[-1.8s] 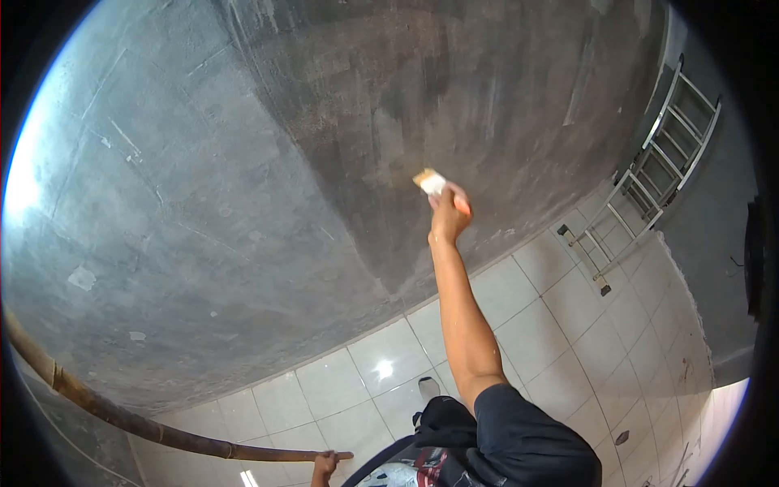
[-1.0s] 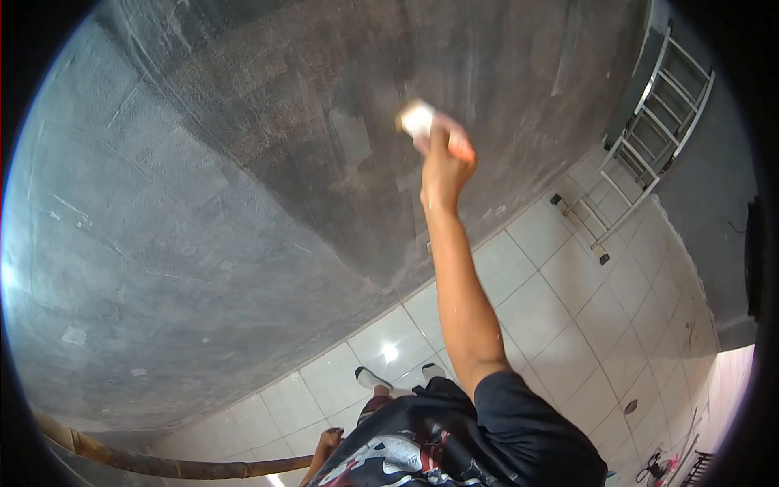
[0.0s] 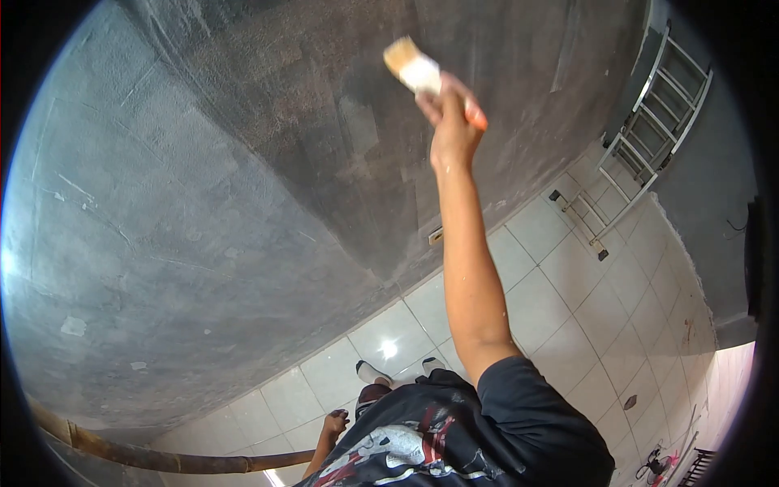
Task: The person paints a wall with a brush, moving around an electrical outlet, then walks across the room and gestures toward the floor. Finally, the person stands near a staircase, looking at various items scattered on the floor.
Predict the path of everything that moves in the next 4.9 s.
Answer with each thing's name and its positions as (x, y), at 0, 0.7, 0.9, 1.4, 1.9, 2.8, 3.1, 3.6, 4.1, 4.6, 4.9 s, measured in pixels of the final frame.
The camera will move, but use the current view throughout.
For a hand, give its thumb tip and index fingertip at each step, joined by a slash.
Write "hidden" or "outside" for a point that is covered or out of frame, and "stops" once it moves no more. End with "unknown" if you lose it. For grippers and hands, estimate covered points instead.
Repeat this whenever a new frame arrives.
white paintbrush with orange-tipped handle: (425, 78) (428, 74) (429, 197) (399, 72) (386, 129) (375, 131) (398, 216) (389, 203) (363, 134) (358, 146) (369, 200)
right hand: (449, 94)/(443, 86) (453, 91)/(444, 82) (443, 188)/(438, 183) (425, 87)/(414, 80) (402, 134)/(396, 129) (400, 140)/(389, 134) (405, 209)/(401, 206) (401, 209)/(395, 204) (385, 153)/(376, 144) (376, 160)/(367, 153) (386, 211)/(379, 206)

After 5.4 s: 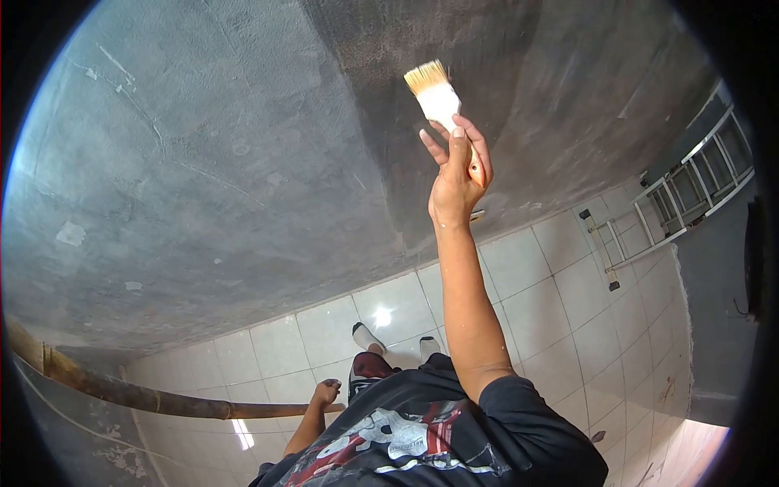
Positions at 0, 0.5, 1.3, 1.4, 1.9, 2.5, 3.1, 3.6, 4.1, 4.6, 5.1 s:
white paintbrush with orange-tipped handle: (443, 110) (442, 142) (516, 143) (548, 78) (512, 169) (530, 156) (549, 120) (598, 57) (600, 60) (564, 136) (564, 148)
left hand: (340, 382)/(338, 383) (341, 382)/(340, 382) (339, 377)/(338, 377) (340, 372)/(339, 372) (344, 372)/(343, 374) (344, 374)/(345, 375) (349, 362)/(348, 360) (344, 377)/(343, 377) (345, 348)/(344, 346) (333, 356)/(334, 353) (453, 267)/(448, 256)
right hand: (459, 135)/(450, 122) (458, 158)/(452, 149) (525, 143)/(521, 138) (563, 92)/(556, 84) (522, 161)/(518, 158) (540, 146)/(536, 141) (560, 129)/(556, 124) (611, 74)/(604, 67) (614, 74)/(607, 69) (577, 127)/(572, 129) (577, 145)/(572, 142)

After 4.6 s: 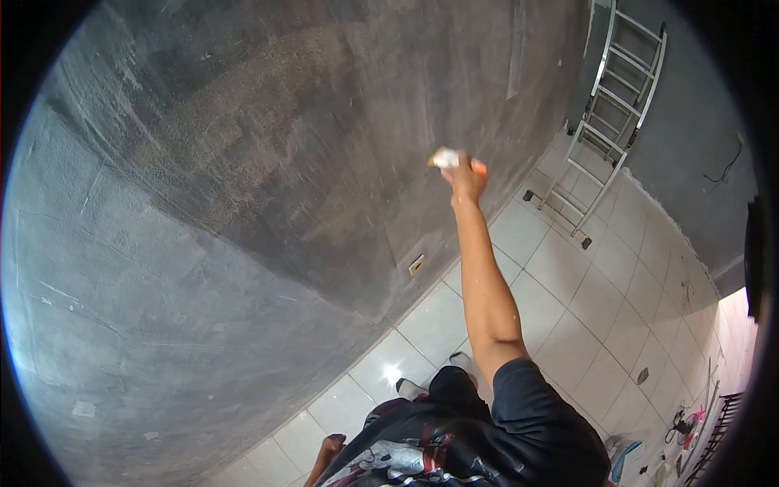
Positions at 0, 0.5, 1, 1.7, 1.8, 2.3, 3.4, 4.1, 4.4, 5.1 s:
white paintbrush with orange-tipped handle: (452, 161) (459, 170) (461, 106) (466, 137) (471, 187) (476, 94) (475, 133) (378, 96) outside (395, 63)
left hand: (347, 438)/(347, 435) (406, 329)/(399, 320) (446, 279)/(441, 268) (405, 406)/(403, 409) (406, 413)/(403, 415) (402, 387)/(400, 390) (409, 397)/(409, 399) (403, 414)/(404, 416) (392, 424)/(395, 425) (413, 421)/(415, 419)
right hand: (460, 145)/(457, 148) (470, 160)/(465, 159) (479, 114)/(471, 111) (482, 142)/(475, 140) (477, 179)/(473, 179) (494, 104)/(485, 101) (486, 131)/(480, 131) (411, 89)/(394, 91) (390, 4)/(373, 4) (424, 67)/(415, 68)

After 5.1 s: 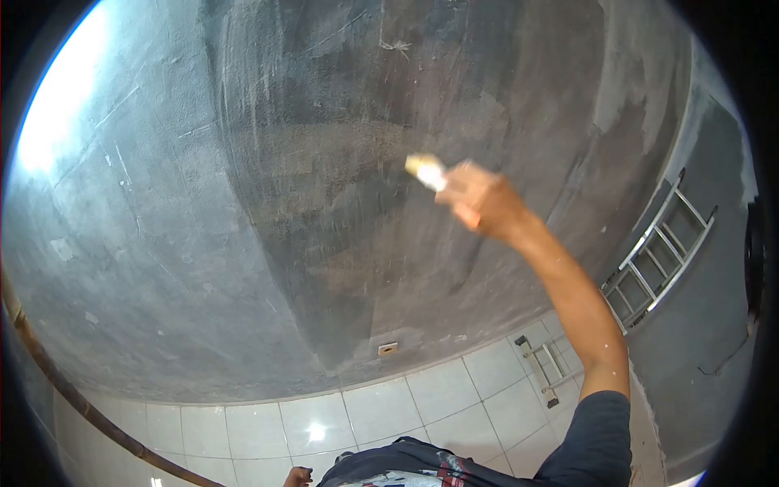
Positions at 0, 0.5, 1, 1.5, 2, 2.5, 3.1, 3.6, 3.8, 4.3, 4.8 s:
white paintbrush with orange-tipped handle: (436, 181) (459, 144) (452, 134) (438, 93) (400, 110) (408, 89) (392, 67) (360, 135) (339, 195) (314, 172) (300, 104)
left hand: (309, 468)/(311, 468) (364, 439)/(363, 441) (359, 465)/(360, 473) (357, 465)/(359, 471) (345, 475)/(347, 482) (340, 480)/(342, 486) (352, 475)/(354, 481) (347, 478)/(350, 484) stops
right hand: (455, 193)/(447, 191) (472, 167)/(467, 159) (466, 160)/(461, 156) (446, 123)/(447, 116) (425, 136)/(412, 132) (429, 120)/(413, 113) (397, 108)/(386, 102) (377, 168)/(370, 164) (366, 203)/(356, 202) (346, 190)/(331, 189) (323, 131)/(306, 126)

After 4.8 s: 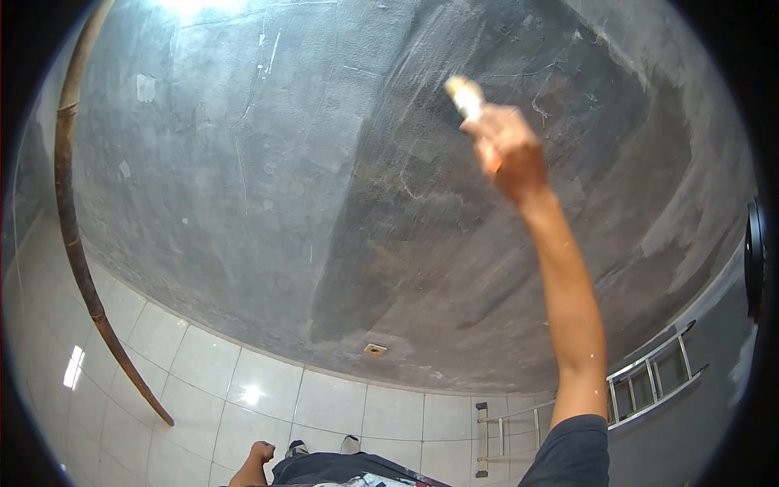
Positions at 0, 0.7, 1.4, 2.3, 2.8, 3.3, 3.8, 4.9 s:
white paintbrush with orange-tipped handle: (472, 112) (412, 154) (395, 150) (372, 158) (389, 153) (375, 226) (381, 270) (387, 293)
right hand: (475, 141)/(468, 130) (430, 173)/(420, 169) (418, 165)/(403, 160) (395, 171)/(388, 171) (398, 185)/(396, 179) (384, 250)/(383, 246) (394, 283)/(390, 276) (396, 304)/(393, 301)

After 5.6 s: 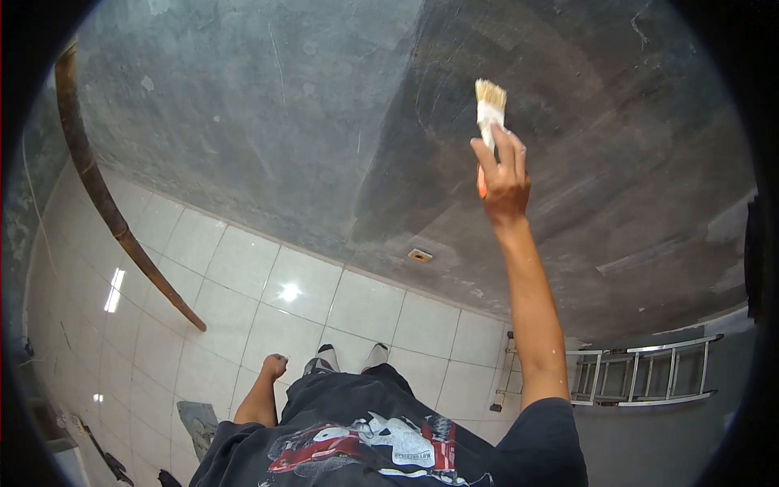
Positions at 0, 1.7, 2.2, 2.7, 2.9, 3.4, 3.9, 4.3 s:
white paintbrush with orange-tipped handle: (491, 123) hidden (651, 16) (657, 31) (638, 52) (635, 89) (632, 107) (613, 128)

